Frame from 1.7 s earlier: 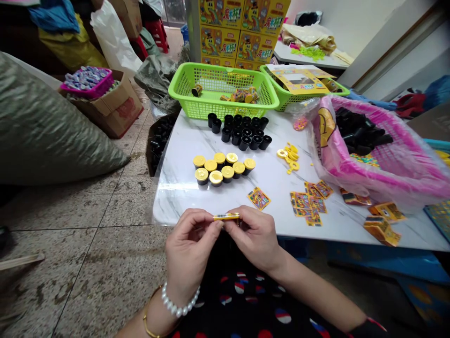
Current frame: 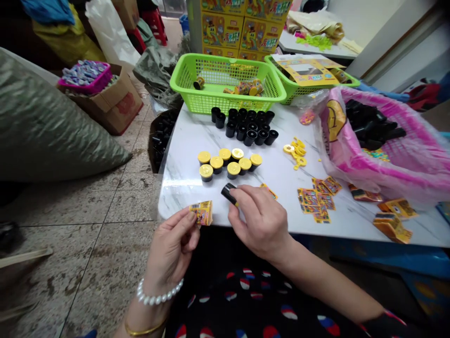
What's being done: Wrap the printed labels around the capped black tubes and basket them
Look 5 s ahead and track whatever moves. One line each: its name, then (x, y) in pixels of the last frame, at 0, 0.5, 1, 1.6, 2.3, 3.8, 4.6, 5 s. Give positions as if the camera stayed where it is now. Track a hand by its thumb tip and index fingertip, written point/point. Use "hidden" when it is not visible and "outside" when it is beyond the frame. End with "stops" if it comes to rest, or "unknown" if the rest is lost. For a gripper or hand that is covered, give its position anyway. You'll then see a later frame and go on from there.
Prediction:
yellow printed label sleeve: (201, 213) (211, 213) (218, 213) (220, 215) (227, 226) (238, 219) (235, 233) (242, 240)
black tube with yellow cap: (230, 193) (235, 212) (239, 211) (240, 215) (235, 224) (245, 221) (242, 233) (247, 240)
left hand: (201, 214)/(199, 214) (212, 212)/(211, 209) (216, 212)/(218, 212) (220, 213)/(218, 216) (233, 227)/(233, 217) (247, 220)/(249, 212) (250, 247)/(247, 226) (255, 254)/(261, 229)
right hand: (233, 203)/(228, 192) (242, 216)/(237, 203) (241, 215)/(244, 205) (240, 224)/(246, 210) (246, 233)/(241, 216) (254, 212)/(255, 215) (253, 235)/(250, 222) (259, 242)/(249, 221)

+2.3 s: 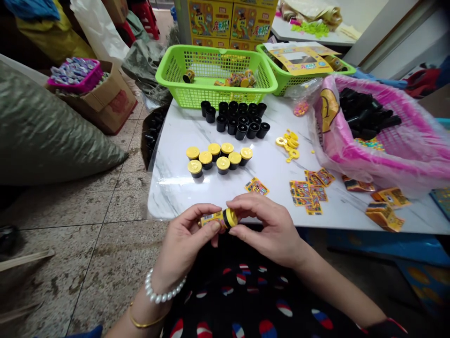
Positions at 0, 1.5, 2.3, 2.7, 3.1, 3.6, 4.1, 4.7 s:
yellow printed label sleeve: (213, 222) (226, 215) (221, 229) (228, 235) (241, 266) (248, 271) (230, 252) (235, 243)
black tube with yellow cap: (222, 220) (234, 216) (229, 229) (234, 236) (248, 266) (255, 271) (237, 252) (239, 245)
left hand: (220, 223)/(221, 213) (234, 215)/(237, 207) (236, 243)/(233, 221) (242, 249)/(246, 224) (255, 276)/(269, 254) (264, 284)/(279, 261) (248, 273)/(241, 220) (251, 258)/(247, 235)
right hand: (233, 228)/(225, 211) (240, 207)/(243, 210) (239, 230)/(237, 217) (244, 237)/(236, 216) (254, 271)/(228, 232) (260, 275)/(243, 244) (258, 262)/(243, 237) (257, 250)/(254, 242)

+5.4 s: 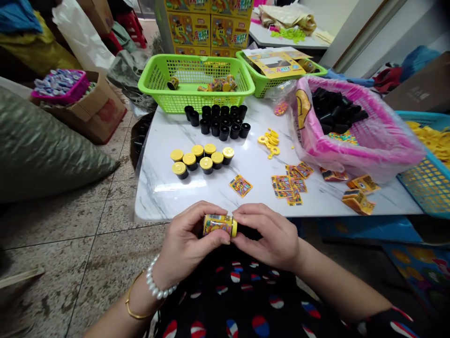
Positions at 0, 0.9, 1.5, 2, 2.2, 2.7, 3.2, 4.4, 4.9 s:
yellow printed label sleeve: (217, 225) (223, 212) (218, 214) (219, 175) (222, 102) (225, 130) (227, 130) (226, 128) (225, 134)
black tube with yellow cap: (221, 226) (227, 212) (222, 215) (224, 176) (229, 103) (229, 131) (230, 130) (231, 130) (229, 136)
left hand: (228, 234)/(225, 218) (230, 220)/(225, 207) (228, 216)/(226, 207) (230, 185)/(232, 167) (242, 114)/(237, 92) (240, 135)/(235, 128) (240, 135)/(237, 125) (236, 130)/(235, 128) (234, 123)/(226, 137)
right hand: (236, 237)/(233, 225) (235, 228)/(240, 201) (231, 229)/(237, 215) (242, 192)/(239, 169) (256, 128)/(254, 81) (246, 146)/(243, 123) (244, 140)/(243, 121) (239, 140)/(241, 127) (236, 145)/(236, 128)

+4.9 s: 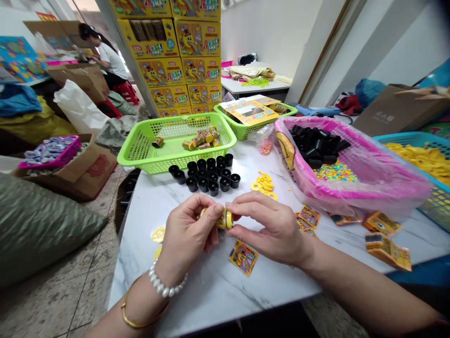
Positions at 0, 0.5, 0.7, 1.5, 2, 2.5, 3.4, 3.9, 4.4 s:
yellow printed label sleeve: (217, 218) (216, 209) (221, 205) (220, 213) (221, 201) (221, 211) (212, 209) (209, 213) hidden
black tube with yellow cap: (221, 219) (221, 209) (225, 205) (224, 212) (223, 201) (224, 211) (215, 208) (211, 213) hidden
left hand: (224, 202)/(218, 214) (227, 206)/(220, 204) (227, 207)/(221, 198) (233, 219)/(232, 208) (227, 205)/(223, 201) (229, 216)/(225, 202) (223, 210)/(222, 202) (217, 217)/(218, 205) (146, 180)/(149, 175)
right hand: (231, 231)/(227, 213) (235, 221)/(232, 206) (233, 213)/(233, 202) (233, 215)/(235, 208) (233, 219)/(231, 194) (235, 218)/(231, 203) (227, 206)/(228, 199) (218, 208)/(218, 195) unknown

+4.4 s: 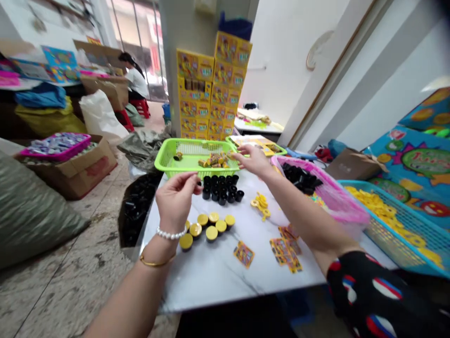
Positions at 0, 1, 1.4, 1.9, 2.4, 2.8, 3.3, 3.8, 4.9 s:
black tube with yellow cap: hidden hidden hidden hidden hidden hidden (235, 219) (234, 220) (250, 201)
yellow printed label sleeve: (244, 253) (253, 242) (257, 237) (255, 231) (262, 224) (258, 223) (234, 199) (228, 200) (233, 200)
left hand: (201, 179)/(200, 177) (252, 224)/(248, 217) (250, 228)/(251, 236) (249, 223)/(247, 233) (250, 220)/(250, 230) (257, 229)/(258, 226) (236, 202)/(233, 203) (231, 198)/(230, 204) (236, 198)/(234, 204)

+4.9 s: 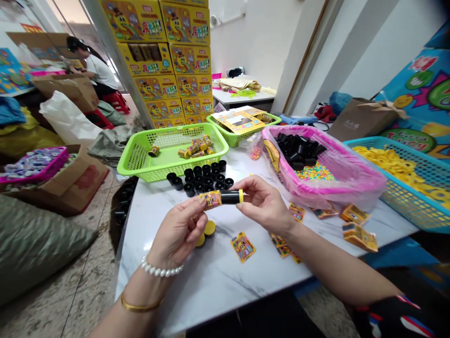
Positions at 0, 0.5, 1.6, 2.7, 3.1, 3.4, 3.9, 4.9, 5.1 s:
black tube with yellow cap: (231, 197) (231, 198) (224, 208) (222, 210) (221, 210) (221, 218) (225, 213) outside outside
yellow printed label sleeve: (211, 199) (215, 201) (219, 209) (219, 210) (218, 210) (218, 219) (220, 214) outside outside
left hand: (211, 199)/(213, 203) (213, 199)/(217, 206) (226, 212)/(225, 202) (232, 213)/(227, 205) (232, 217)/(228, 207) (232, 228)/(231, 209) (232, 218)/(233, 213) (241, 337)/outside outside/(240, 332)
right hand: (237, 206)/(237, 193) (237, 204)/(235, 193) (232, 218)/(229, 201) (239, 216)/(232, 209) (233, 217)/(227, 203) (230, 216)/(225, 219) (235, 214)/(233, 209) outside/(245, 334) outside/(244, 332)

